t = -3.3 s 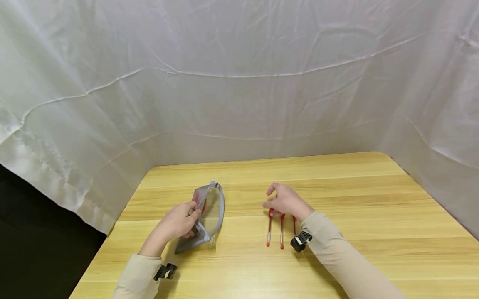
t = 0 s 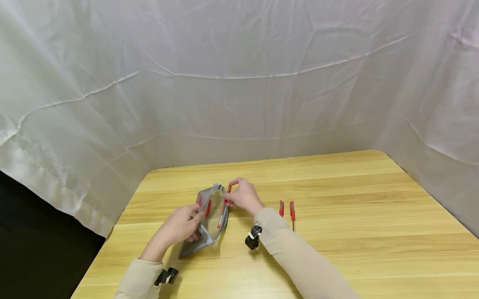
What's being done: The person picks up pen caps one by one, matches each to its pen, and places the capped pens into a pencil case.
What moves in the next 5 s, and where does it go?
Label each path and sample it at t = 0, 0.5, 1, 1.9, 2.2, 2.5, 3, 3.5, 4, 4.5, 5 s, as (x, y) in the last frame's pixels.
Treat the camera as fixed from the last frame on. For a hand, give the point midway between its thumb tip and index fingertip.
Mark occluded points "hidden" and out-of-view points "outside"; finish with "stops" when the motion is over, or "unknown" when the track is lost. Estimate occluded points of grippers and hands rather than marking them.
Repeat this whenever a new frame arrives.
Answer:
red capped pen: (225, 207) (219, 212) (216, 215) (208, 219) stops
right hand: (228, 191) (222, 196) (219, 200) (219, 202) (222, 202) (226, 201) (234, 199) (243, 200) (255, 200) (269, 200) (278, 207)

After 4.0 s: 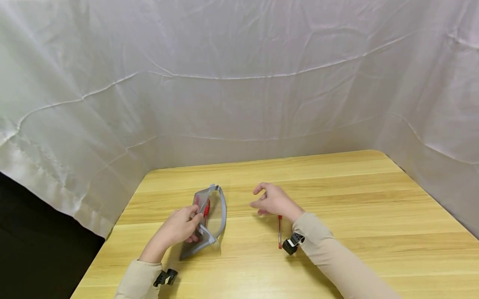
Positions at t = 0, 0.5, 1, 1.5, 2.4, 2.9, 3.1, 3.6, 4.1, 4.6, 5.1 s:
red capped pen: (280, 225) (280, 225) (280, 225) (278, 224) (276, 225) (272, 225) (270, 223) (255, 215) (236, 208) (224, 210) (218, 215)
right hand: (254, 200) (268, 200) (277, 206) (279, 209) (275, 209) (270, 209) (268, 207) (254, 199) (237, 193) (227, 196) (220, 201)

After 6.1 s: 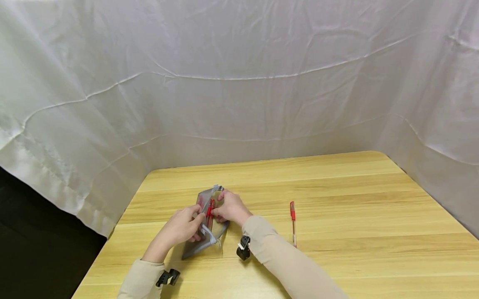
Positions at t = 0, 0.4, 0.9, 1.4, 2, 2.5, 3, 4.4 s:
right hand: (216, 208) (220, 208) (227, 205) (243, 201) (266, 198) (284, 200) (291, 205) (290, 209)

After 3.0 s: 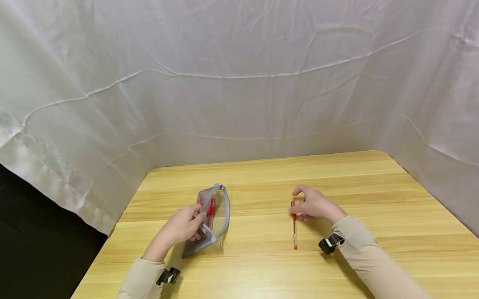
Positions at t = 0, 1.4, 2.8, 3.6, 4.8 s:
red capped pen: (294, 225) (291, 225) (263, 213) (231, 209) (216, 216)
right hand: (292, 204) (291, 208) (266, 195) (237, 190) (220, 203)

